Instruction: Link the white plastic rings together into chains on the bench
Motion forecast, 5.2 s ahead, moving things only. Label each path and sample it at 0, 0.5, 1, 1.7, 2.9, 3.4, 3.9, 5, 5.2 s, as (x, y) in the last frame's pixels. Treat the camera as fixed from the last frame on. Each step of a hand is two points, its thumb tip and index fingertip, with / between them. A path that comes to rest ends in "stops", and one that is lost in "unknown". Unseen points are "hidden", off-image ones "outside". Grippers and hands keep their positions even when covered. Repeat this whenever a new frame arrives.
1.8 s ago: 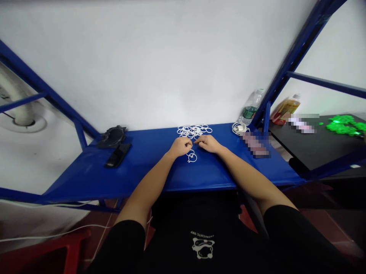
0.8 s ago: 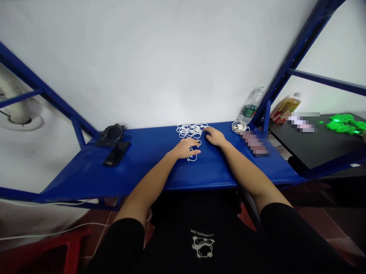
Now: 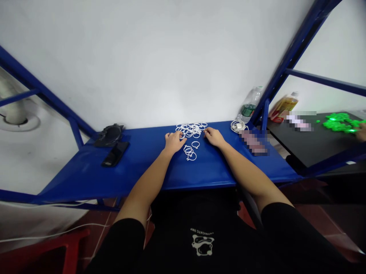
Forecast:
left hand: (186, 139)/(184, 134) (183, 137)/(183, 134) (181, 133)/(183, 130) (180, 136)/(185, 137) (181, 136)/(187, 135) (185, 138)/(187, 137) (183, 137)/(185, 137) stops
right hand: (206, 133)/(203, 133) (203, 135)/(201, 137) (204, 135)/(203, 140) (202, 140)/(198, 142) (201, 137)/(196, 133) (202, 134)/(199, 132) (203, 131)/(202, 128) (204, 133)/(198, 133) (201, 137)/(195, 139)

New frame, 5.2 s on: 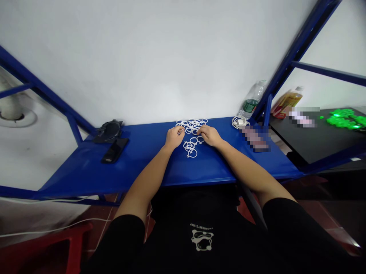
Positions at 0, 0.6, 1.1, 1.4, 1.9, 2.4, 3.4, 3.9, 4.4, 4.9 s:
white plastic ring: hidden hidden hidden hidden hidden hidden hidden (217, 119) (212, 125) (211, 125)
left hand: (183, 131)/(185, 130) (184, 134)/(188, 133) (186, 137)/(191, 138) (186, 137)/(193, 134) (188, 133)/(191, 132) (200, 138)/(200, 134) (189, 133)/(188, 136) (182, 127)/(182, 125) (175, 126)/(178, 125) (176, 129)/(178, 128)
right hand: (202, 134)/(196, 135) (201, 133)/(196, 131) (198, 133)/(197, 129) (200, 133)/(198, 130) (205, 127)/(201, 128) (208, 127)/(204, 130) (195, 129)/(193, 128) (218, 117)/(219, 116) (211, 122)/(211, 121) (215, 124)/(213, 123)

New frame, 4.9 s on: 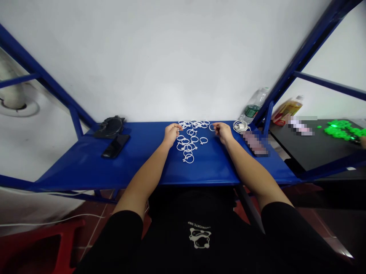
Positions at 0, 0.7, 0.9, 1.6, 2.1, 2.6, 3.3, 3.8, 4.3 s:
white plastic ring: hidden hidden hidden (195, 138) (200, 132) (208, 130) (208, 129) (208, 128) hidden
left hand: (178, 129)/(180, 127) (193, 135)/(195, 133) (194, 136)/(194, 136) (187, 133)/(188, 134) (187, 135)/(187, 136) (183, 134)/(183, 134) (184, 129)/(181, 128) (177, 125)/(179, 123) (178, 128)/(183, 128)
right hand: (217, 126)/(214, 125) (207, 135)/(200, 128) (204, 132)/(199, 128) (199, 137)/(196, 137) (204, 132)/(203, 132) (205, 128)/(205, 127) (209, 126)/(208, 127) (211, 129)/(207, 126) (209, 130)/(207, 124)

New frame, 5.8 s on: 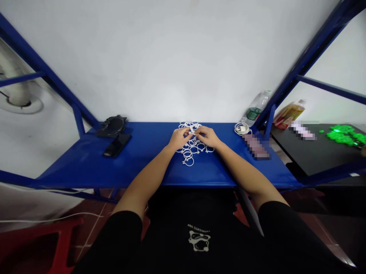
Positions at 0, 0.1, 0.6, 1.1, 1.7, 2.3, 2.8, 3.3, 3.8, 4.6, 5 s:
white plastic ring: hidden hidden hidden hidden (194, 131) (207, 125) (215, 125) (214, 127) (214, 129) (214, 129) hidden
left hand: (191, 135)/(192, 129) (191, 135)/(191, 128) (188, 130)/(188, 135) (187, 129)/(188, 133) (190, 131)/(191, 128) (183, 125)/(183, 123) (177, 127)/(182, 125) (177, 128)/(183, 126) (178, 129)/(184, 131) (185, 132)/(187, 130) (184, 135)/(184, 133)
right hand: (196, 134)/(195, 135) (196, 134)/(194, 135) (195, 138)/(191, 138) (197, 135)/(193, 134) (195, 135)/(192, 133) (207, 126)/(208, 119) (215, 123)/(214, 121) (216, 123)/(216, 123) stops

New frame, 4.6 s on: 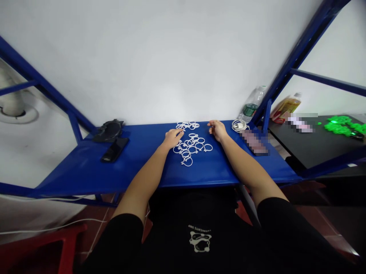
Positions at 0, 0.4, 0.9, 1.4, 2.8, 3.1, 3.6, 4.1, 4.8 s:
right hand: (211, 122)/(211, 121) (211, 123)/(212, 122) (196, 135)/(194, 133) (194, 135)/(190, 130) (208, 125)/(206, 123) (212, 123)/(209, 122) (215, 123)/(211, 124) (202, 134)/(198, 136) (204, 131)/(202, 131)

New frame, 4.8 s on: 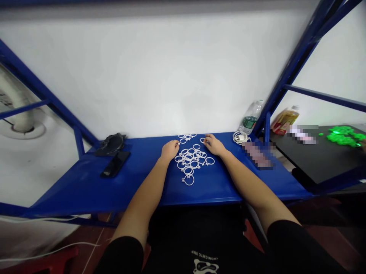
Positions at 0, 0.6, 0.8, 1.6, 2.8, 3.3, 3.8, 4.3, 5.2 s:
white plastic ring: (203, 140) (206, 141) (206, 140) (211, 141) (199, 150) hidden hidden hidden hidden
left hand: (178, 145)/(180, 143) (173, 143)/(177, 140) (173, 143)/(177, 143) (183, 143)/(184, 140) (179, 143)/(181, 140) (177, 144)/(181, 142) (177, 145)/(182, 142) (184, 139)/(186, 136) (184, 138)/(185, 138)
right hand: (205, 143)/(203, 143) (204, 142)/(204, 140) (203, 141)/(204, 137) (210, 135)/(209, 134) (198, 149)/(197, 150) (201, 144)/(197, 143) (205, 139)/(201, 138) (203, 142)/(199, 140) (199, 147)/(198, 146)

